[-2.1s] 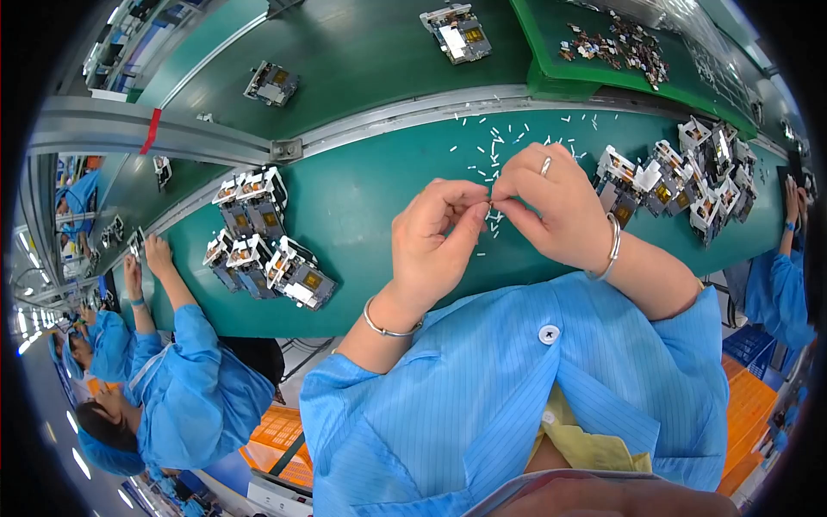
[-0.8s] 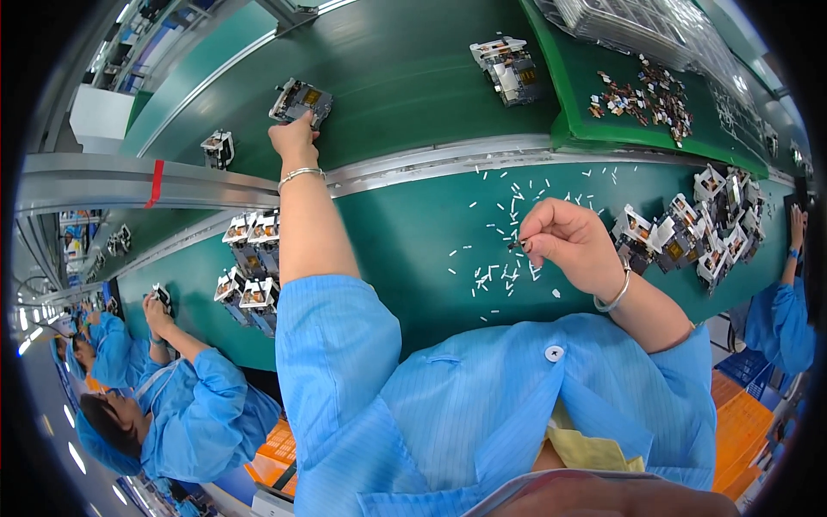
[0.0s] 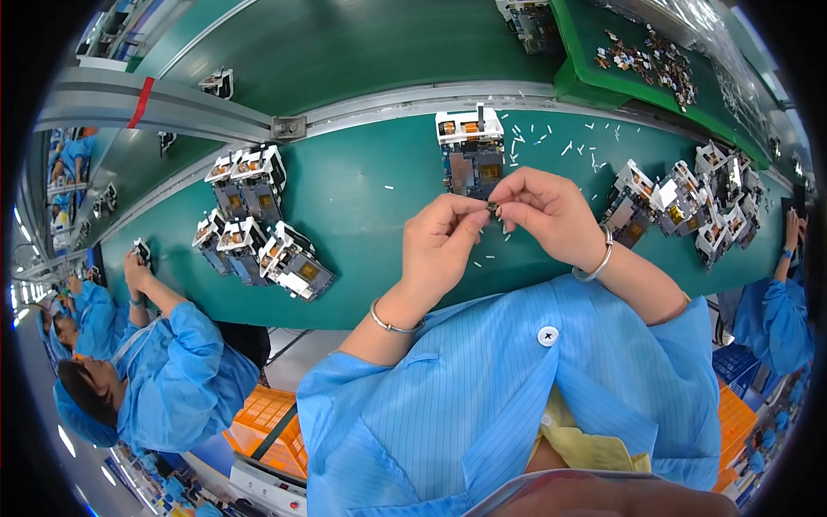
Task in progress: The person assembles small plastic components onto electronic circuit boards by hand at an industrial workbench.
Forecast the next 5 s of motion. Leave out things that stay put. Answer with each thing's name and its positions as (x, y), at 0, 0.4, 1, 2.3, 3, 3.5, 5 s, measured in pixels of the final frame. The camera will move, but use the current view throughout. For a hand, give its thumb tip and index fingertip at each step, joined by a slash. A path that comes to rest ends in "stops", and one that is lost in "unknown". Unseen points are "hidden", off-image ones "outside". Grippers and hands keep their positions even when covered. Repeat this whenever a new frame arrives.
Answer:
grey and white circuit module: (470, 151) (470, 151) (465, 156) (467, 126) (500, 25) stops
grey and white circuit module: (217, 85) (217, 85) (217, 85) (217, 85) (217, 85) (217, 85) (426, 99)
small flex cable component: (494, 209) (487, 168) (475, 157) hidden hidden hidden hidden
small flex cable component: hidden hidden hidden hidden (566, 137) (514, 214) (502, 162)
left hand: (492, 220)/(484, 210) (458, 173)/(438, 125) (467, 163)/(457, 120) (449, 131)/(449, 110) (548, 129)/(552, 149) (508, 210)/(505, 210) (443, 137)/(385, 106)
right hand: (501, 210)/(497, 205) (497, 166)/(497, 161) (485, 156)/(485, 148) (528, 129)/(530, 97) (573, 144)/(581, 134) (522, 220)/(524, 206) (512, 167)/(516, 160)

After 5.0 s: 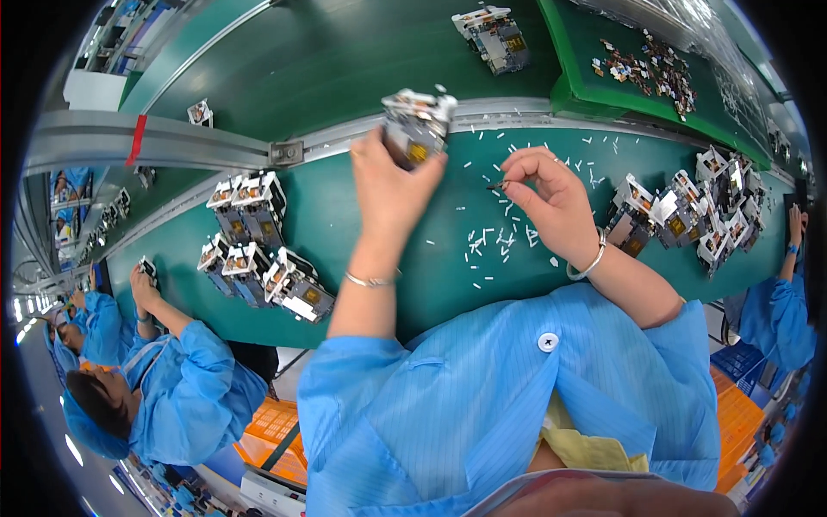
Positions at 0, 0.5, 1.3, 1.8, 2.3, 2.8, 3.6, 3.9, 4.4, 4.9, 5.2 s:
grey and white circuit module: (416, 127) (459, 212) (450, 214) (454, 212) (456, 159) (430, 45) (453, 70) stops
small flex cable component: (496, 186) (475, 199) (467, 196) hidden hidden hidden hidden hidden hidden hidden hidden
small flex cable component: hidden hidden hidden hidden hidden (590, 72) (493, 206) (474, 204) (483, 204) (467, 206) (458, 210)
left hand: (438, 159)/(378, 130) (453, 210)/(426, 152) (461, 203)/(451, 163) (460, 198)/(451, 155) (437, 164)/(420, 126) (407, 34)/(387, 17) (485, 199)/(484, 212) (466, 195)/(470, 207) (473, 200)/(475, 209) (462, 196)/(477, 203) (447, 223)/(450, 210)
right hand: (507, 191)/(510, 183) (487, 201)/(487, 195) (479, 197)/(480, 192) (480, 194)/(476, 171) (523, 160)/(517, 122) (595, 73)/(594, 67) (500, 217)/(503, 213) (512, 208)/(521, 205) (487, 215)/(495, 207) (477, 214)/(481, 199) (468, 212)/(467, 204)

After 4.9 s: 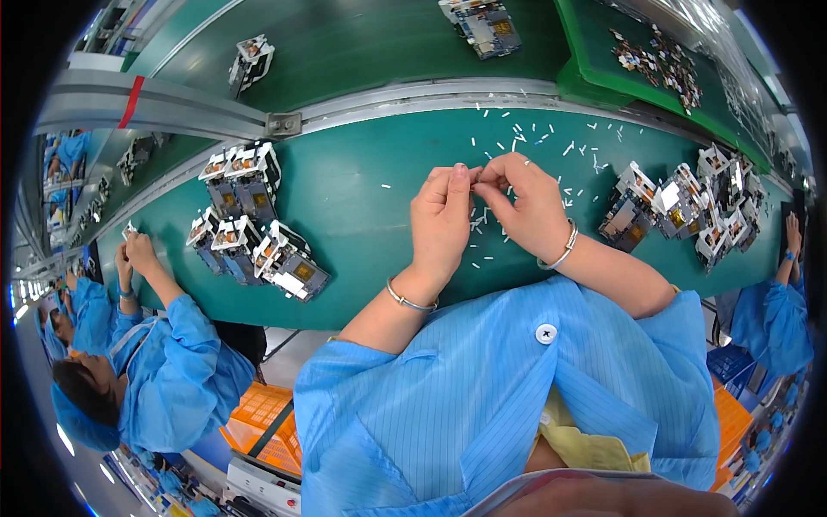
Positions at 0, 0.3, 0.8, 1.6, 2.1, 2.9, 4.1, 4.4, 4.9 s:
grey and white circuit module: (291, 261) (291, 261) (333, 223) (450, 176) (450, 178) (453, 174) (538, 30) stops
small flex cable component: (472, 182) (463, 184) (501, 174) (458, 177) (456, 173) hidden hidden hidden hidden
small flex cable component: hidden hidden hidden hidden hidden hidden (525, 153) (506, 177) (506, 180)
left hand: (467, 171)/(482, 180) (451, 197)/(454, 184) (370, 233)/(338, 208) (444, 194)/(428, 139) (451, 182)/(434, 143) (449, 175)/(438, 136) (522, 148)/(519, 140) (498, 183)/(500, 178) (499, 180)/(501, 173)
right hand: (481, 190)/(487, 176) (472, 188)/(472, 180) (515, 174)/(508, 170) (472, 178)/(471, 170) (468, 174)/(468, 166) (465, 172)/(461, 146) (538, 150)/(544, 140) (517, 184)/(522, 178) (516, 184)/(522, 174)

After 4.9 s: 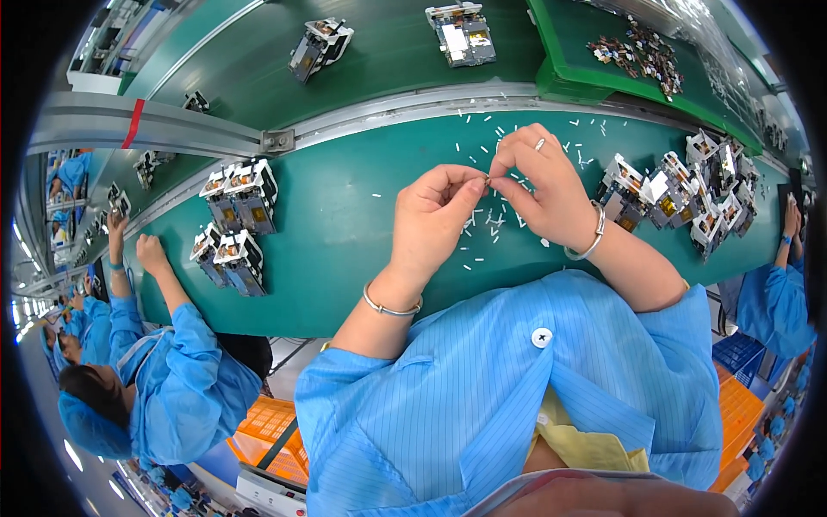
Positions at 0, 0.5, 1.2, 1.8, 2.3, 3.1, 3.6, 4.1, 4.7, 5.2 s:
grey and white circuit module: (320, 48) (320, 48) (320, 48) (433, 117) (445, 183) (443, 180) (453, 181) (474, 168) (436, 22) (465, 16)
small flex cable component: (487, 181) (485, 175) (500, 150) (478, 164) (472, 174) (466, 174) hidden hidden hidden hidden
left hand: (480, 182)/(483, 176) (478, 173)/(480, 167) (423, 92)/(404, 67) (459, 164)/(409, 107) (461, 196)/(444, 141) (460, 183)/(450, 146) (461, 181)/(446, 142) (456, 184)/(443, 143) (406, 33)/(399, 11) (506, 176)/(507, 167)
right hand: (498, 185)/(502, 174) (496, 177)/(500, 167) (505, 151)/(507, 144) (490, 162)/(493, 156) (482, 174)/(485, 170) (476, 174)/(479, 169) (480, 176)/(476, 151) (495, 167)/(487, 129) (604, 57)/(606, 54) (591, 62)/(594, 60)

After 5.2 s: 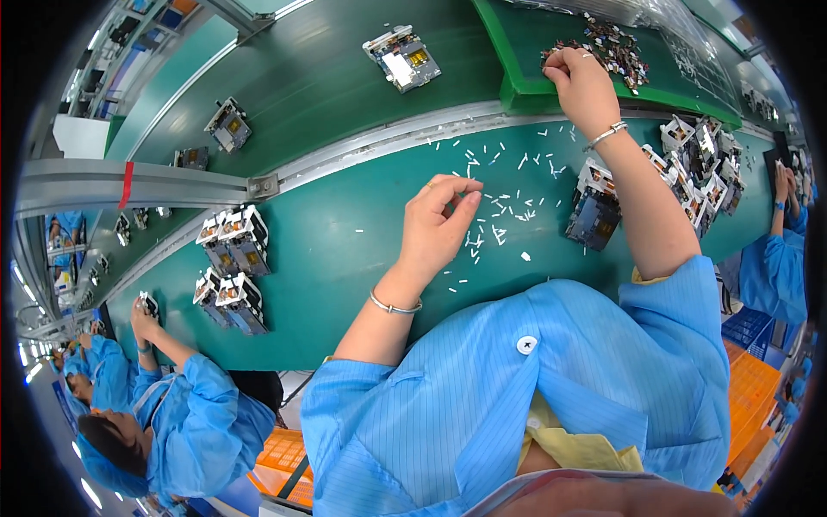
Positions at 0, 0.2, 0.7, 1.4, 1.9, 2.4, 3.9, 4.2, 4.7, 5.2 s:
grey and white circuit module: (229, 124) (229, 124) (229, 124) (229, 124) (229, 124) (333, 123) (391, 214) (401, 212) (415, 209) (415, 203)
small flex cable component: (545, 67) (523, 105) (465, 207) (440, 196) (450, 188) (450, 180) (430, 195) (430, 194) hidden hidden
left hand: (477, 197)/(477, 189) (476, 201)/(478, 192) (458, 212)/(460, 207) (422, 199)/(431, 197) (306, 110)/(252, 108) (377, 153)/(308, 125) (429, 208)/(418, 179) (431, 203)/(421, 183) stops
right hand: (551, 69)/(554, 66) (528, 100)/(528, 98) (471, 207)/(473, 201) (467, 206)/(466, 199) (454, 190)/(452, 186) (464, 183)/(463, 177) (443, 192)/(441, 187) (441, 192)/(439, 188) (444, 194)/(434, 175) (443, 197)/(432, 175)

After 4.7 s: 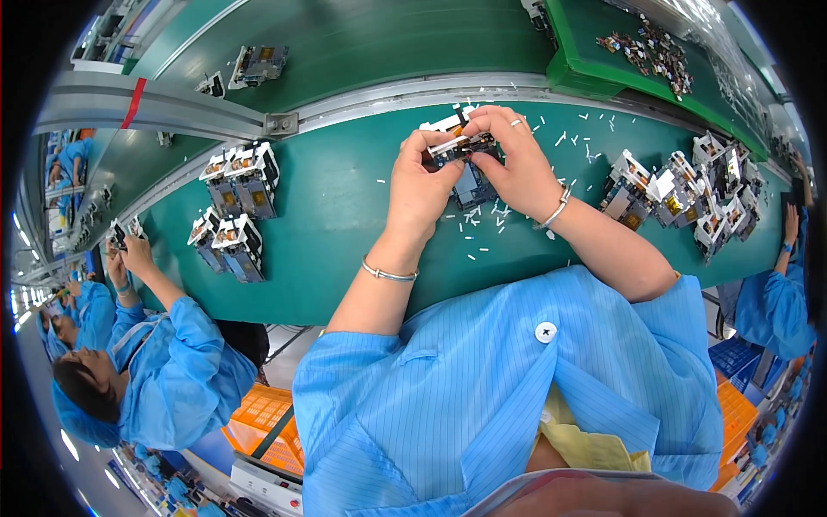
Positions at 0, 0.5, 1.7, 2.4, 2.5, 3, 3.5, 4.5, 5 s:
grey and white circuit module: (463, 158) (461, 153) (452, 40) (488, 10) stops
grey and white circuit module: (258, 65) (258, 65) (258, 65) (258, 65) (258, 65) (258, 65) (258, 65) (258, 65) (412, 55)
small flex cable component: hidden hidden (607, 46) (560, 110) (542, 133) (500, 185) (487, 177) (496, 131) (526, 137)
small flex cable component: hidden hidden hidden hidden hidden hidden (491, 194) (393, 171) (393, 171)
left hand: (462, 165)/(453, 144) (459, 166)/(449, 146) (431, 51)/(428, 33) (547, 124)/(546, 107) (531, 144)/(531, 134) (497, 192)/(496, 186) (475, 180)/(479, 179) (339, 61)/(319, 29) (417, 85)/(399, 8)
right hand: (477, 157)/(471, 135) (475, 160)/(469, 135) (620, 51)/(616, 41) (572, 113)/(557, 106) (557, 130)/(542, 127) (512, 186)/(514, 178) (515, 175)/(502, 165) (501, 128)/(494, 128) (532, 137)/(530, 134)

